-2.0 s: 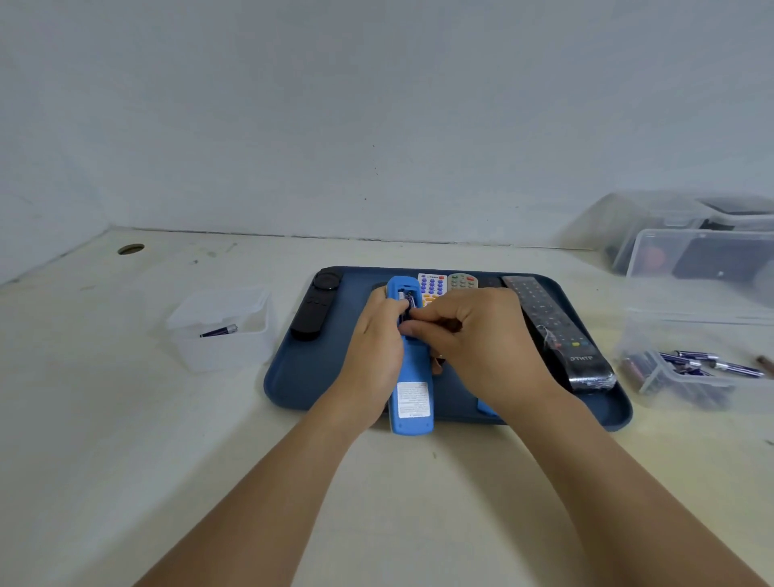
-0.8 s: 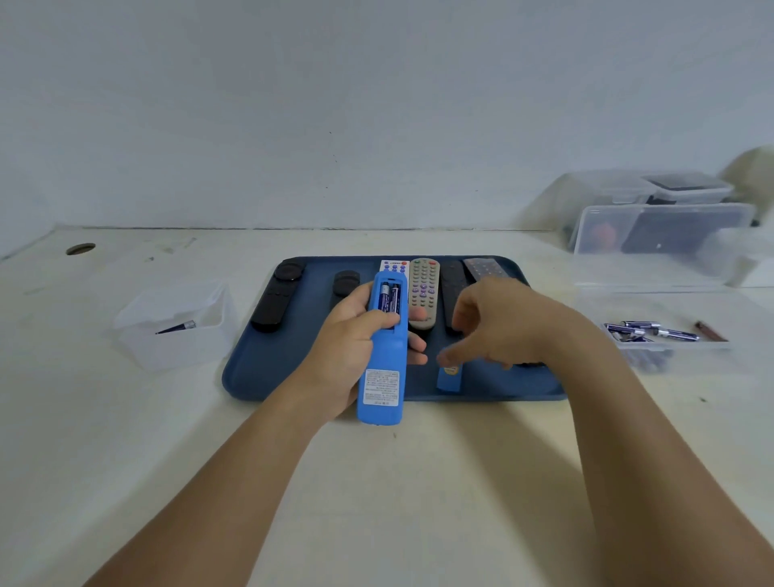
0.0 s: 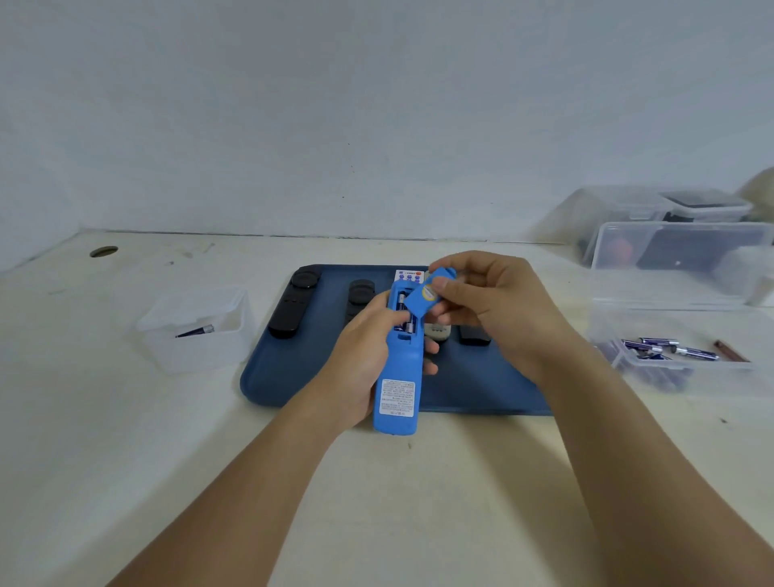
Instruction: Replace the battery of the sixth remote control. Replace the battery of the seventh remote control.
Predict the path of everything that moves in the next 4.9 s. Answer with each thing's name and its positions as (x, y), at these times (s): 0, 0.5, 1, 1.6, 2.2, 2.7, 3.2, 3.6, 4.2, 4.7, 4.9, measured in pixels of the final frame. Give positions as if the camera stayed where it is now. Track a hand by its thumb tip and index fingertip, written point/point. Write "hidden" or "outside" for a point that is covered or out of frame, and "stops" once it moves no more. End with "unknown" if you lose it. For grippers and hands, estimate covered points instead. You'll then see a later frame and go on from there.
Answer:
blue and white remote control: (402, 358) (390, 340) (390, 334) (400, 350) (366, 324) (303, 294) (304, 310) (310, 308) (327, 308) stops
blue battery cover: (429, 293) (406, 301) (393, 293) (404, 297) (380, 275) hidden hidden hidden hidden hidden hidden
slim black remote control: (294, 303) (294, 303) (294, 303) (294, 303) (294, 303) (294, 303) (279, 281) (274, 253) (442, 316) (396, 299) (371, 301)
purple AAA battery: (410, 320) (393, 308) hidden hidden hidden hidden hidden hidden hidden hidden hidden
left hand: (406, 314)/(425, 301) (381, 286)/(399, 280) (393, 281)/(400, 272) (429, 305)/(429, 284) (393, 279)/(395, 249) (302, 318)/(314, 288) (285, 311)/(284, 308) (271, 276)/(274, 284) (444, 333)/(452, 333) (393, 299)/(370, 281) (398, 292)/(398, 283)
right hand: (435, 285)/(431, 277) (407, 296)/(405, 307) (400, 291)/(396, 302) (400, 293)/(431, 319) (378, 301)/(376, 310) (350, 308)/(330, 288) (327, 342)/(331, 317) (307, 337)/(324, 301) (448, 263)/(427, 272) (436, 285)/(449, 282) (388, 327)/(394, 343)

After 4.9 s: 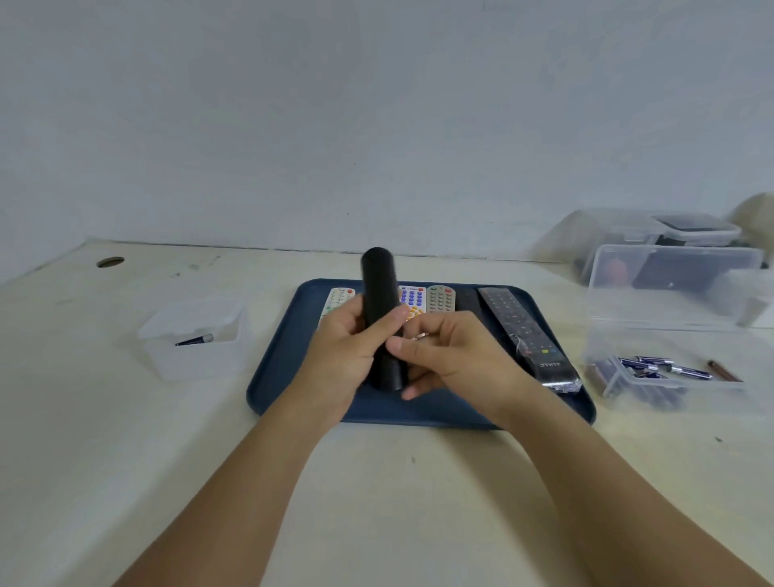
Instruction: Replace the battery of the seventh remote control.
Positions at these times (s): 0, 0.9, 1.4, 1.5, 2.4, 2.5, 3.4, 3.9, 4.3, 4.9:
slim black remote control: (382, 318) (430, 340) (436, 342) (436, 341) (407, 351) (408, 351) (420, 373) (417, 363) (404, 362) (374, 309)
purple AAA battery: hidden hidden hidden hidden (413, 295) (416, 296) (443, 297) (457, 297) (449, 309) (437, 329)
purple AAA battery: hidden hidden hidden hidden (422, 299) (424, 299) (424, 307) (423, 311) (428, 313) (371, 348)
left hand: (403, 308)/(403, 299) (427, 335)/(438, 327) (428, 331)/(439, 325) (428, 326)/(436, 323) (411, 311)/(429, 321) (414, 313)/(432, 322) (430, 334)/(432, 353) (417, 319)/(429, 339) (404, 319)/(430, 338) (367, 293)/(396, 283)
right hand: (393, 342)/(398, 357) (429, 303)/(439, 294) (435, 294)/(442, 292) (436, 293)/(443, 281) (442, 314)/(449, 317) (441, 289)/(445, 290) (435, 300)/(432, 306) (464, 288)/(465, 278) (412, 331)/(421, 285) (392, 333)/(405, 347)

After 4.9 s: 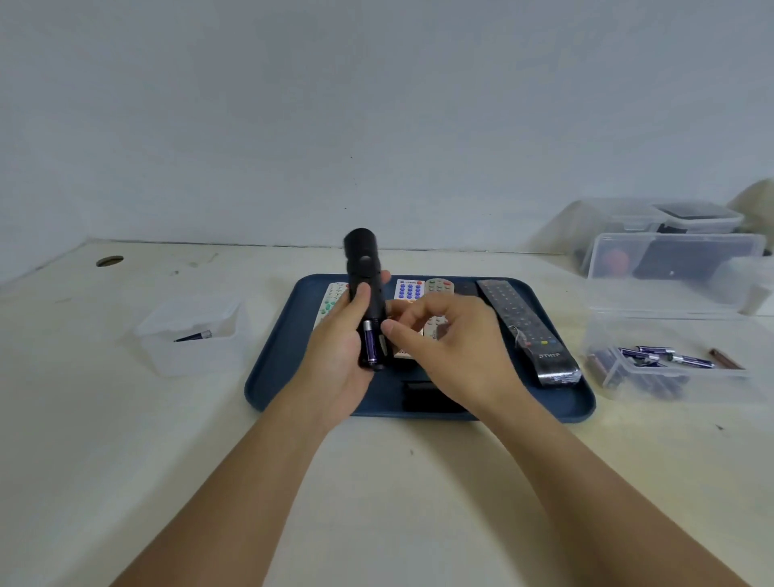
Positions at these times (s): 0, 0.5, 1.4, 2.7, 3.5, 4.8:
slim black remote control: (366, 299) (373, 305) (414, 323) (89, 312) (127, 310) (122, 312)
small translucent lidded box: (192, 335) (192, 335) (192, 335) (187, 336) (215, 318) (216, 332)
purple AAA battery: (435, 321) (424, 339) hidden hidden hidden hidden
purple AAA battery: (369, 341) (383, 342) (552, 291) hidden hidden hidden
left hand: (364, 286)/(393, 275) (370, 290)/(398, 279) (409, 309)/(431, 311) (167, 343)/(135, 328) (183, 325)/(160, 334) (175, 324)/(170, 336)
right hand: (389, 326)/(403, 340) (381, 332)/(381, 335) (554, 286)/(543, 283) (242, 337)/(215, 310) (240, 300)/(212, 276) (199, 347)/(201, 348)

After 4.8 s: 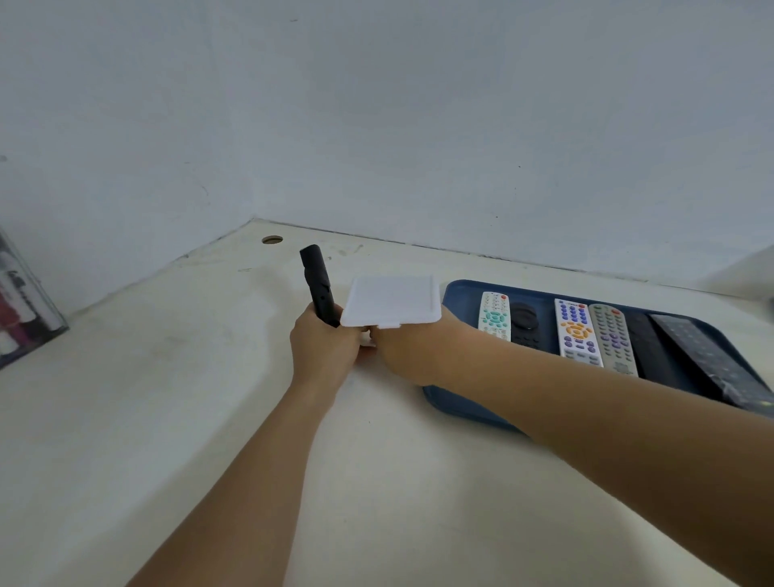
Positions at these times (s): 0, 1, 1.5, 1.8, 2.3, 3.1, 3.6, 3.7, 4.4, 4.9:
slim black remote control: (321, 290) (313, 290) (311, 289) (297, 281) (599, 319) (612, 320) (604, 315) (607, 314) (619, 317) (634, 320)
purple AAA battery: hidden (397, 260) (490, 274) (607, 323) (669, 333) (621, 346) (605, 356) (602, 357) (607, 353) (614, 351)
purple AAA battery: hidden hidden (523, 344) (648, 398) (748, 416) hidden hidden hidden hidden hidden
left hand: (363, 309)/(350, 319) (358, 315)/(341, 315) (350, 316)/(334, 317) (355, 310)/(337, 309) (584, 303)/(638, 322) (598, 316)/(639, 329) (605, 314)/(630, 326) (608, 313)/(636, 326) (614, 325)/(627, 333) (624, 322)/(633, 347)
right hand: (378, 334)/(372, 334) (412, 245)/(401, 288) (476, 266)/(498, 293) (596, 309)/(608, 331) (673, 323)/(675, 346) (634, 341)/(647, 330) (606, 342)/(599, 328) (611, 338)/(601, 326) (633, 334)/(623, 323) (617, 348)/(618, 338)

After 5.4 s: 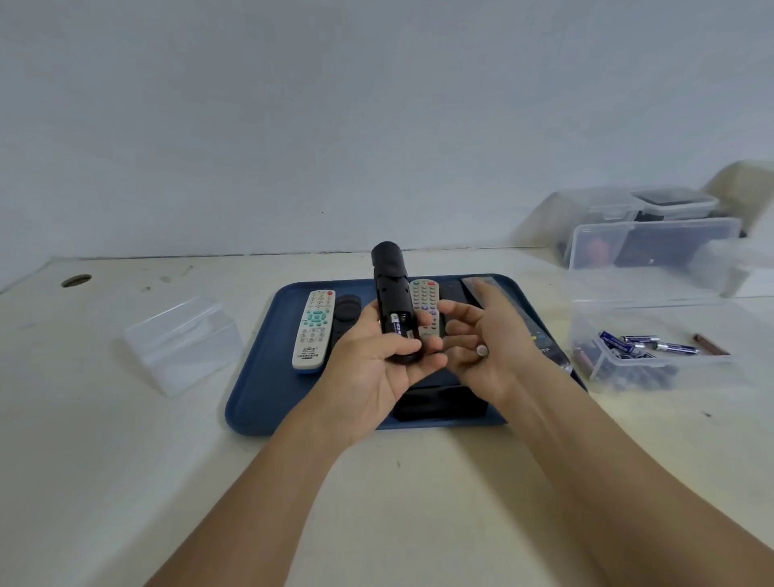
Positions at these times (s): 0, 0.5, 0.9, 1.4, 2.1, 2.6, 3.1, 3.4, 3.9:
slim black remote control: (395, 303) (398, 306) (392, 305) (352, 293) (380, 305) (372, 297) (354, 290) (348, 290) (355, 292)
black battery cover: (440, 403) (440, 403) (440, 403) (440, 403) (440, 403) (437, 402) (433, 384) (391, 354) (385, 343)
purple AAA battery: (395, 324) (394, 329) (392, 332) (368, 335) (382, 324) (371, 325) (359, 327) hidden hidden
purple AAA battery: (481, 351) (470, 336) (445, 326) (382, 327) (399, 344) (381, 324) (370, 325) hidden hidden
left hand: (418, 344)/(426, 303) (410, 315)/(426, 311) (426, 325)/(421, 307) (359, 298)/(372, 291) (404, 318)/(415, 300) (395, 325)/(395, 294) (339, 290)/(376, 300) (340, 288)/(381, 298) (338, 289)/(389, 294)
right hand: (473, 279)/(443, 307) (509, 278)/(490, 289) (446, 276)/(441, 281) (388, 333)/(384, 326) (406, 322)/(402, 322) (440, 412)/(432, 382) (443, 402)/(454, 387) (383, 347)/(376, 345) (385, 332)/(399, 342)

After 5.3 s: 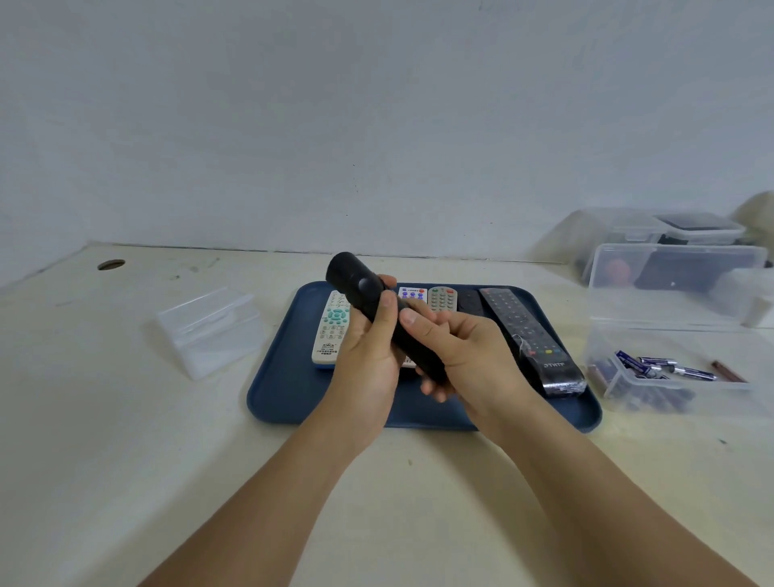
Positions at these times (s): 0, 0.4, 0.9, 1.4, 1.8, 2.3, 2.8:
slim black remote control: (387, 316) (389, 328) (393, 330) (288, 302) (289, 322) (292, 330) (292, 330)
small translucent lidded box: (213, 332) (213, 332) (213, 332) (213, 332) (218, 329) (231, 323) (237, 324)
left hand: (391, 289)/(404, 279) (331, 252)/(351, 248) (374, 284)/(384, 284) (224, 309)/(199, 268) (224, 351)/(206, 313) (227, 328)/(216, 287) (252, 336)/(243, 300)
right hand: (405, 313)/(405, 343) (401, 315)/(464, 349) (406, 312)/(452, 354) (313, 322)/(308, 328) (296, 354)/(298, 357) (322, 349)/(320, 337) (307, 338)/(308, 328)

